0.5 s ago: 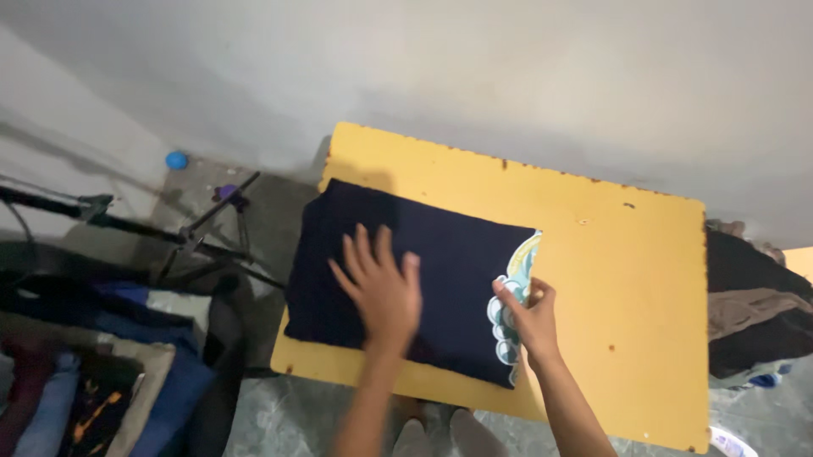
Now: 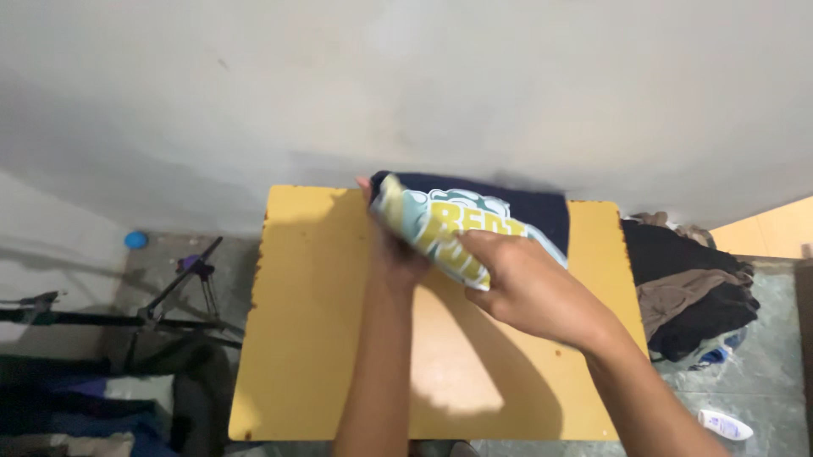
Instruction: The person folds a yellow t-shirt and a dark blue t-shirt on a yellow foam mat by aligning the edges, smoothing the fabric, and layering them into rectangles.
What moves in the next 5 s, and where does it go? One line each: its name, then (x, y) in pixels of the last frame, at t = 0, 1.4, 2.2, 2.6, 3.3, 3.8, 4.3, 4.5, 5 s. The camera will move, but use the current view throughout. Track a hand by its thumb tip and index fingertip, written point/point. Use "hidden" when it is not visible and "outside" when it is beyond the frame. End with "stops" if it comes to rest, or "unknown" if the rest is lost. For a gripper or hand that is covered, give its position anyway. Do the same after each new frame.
dark blue printed t-shirt: (470, 226) (455, 287) (457, 273) (452, 277) outside hidden hidden outside outside
left hand: (370, 192)/(423, 171) (390, 216)/(374, 202) (435, 285)/(407, 262) (411, 324)/(379, 311) outside unknown
right hand: (466, 291)/(448, 248) (493, 210)/(507, 210) (477, 298)/(504, 267) (502, 344)/(529, 322) (314, 293)/(300, 334) unknown

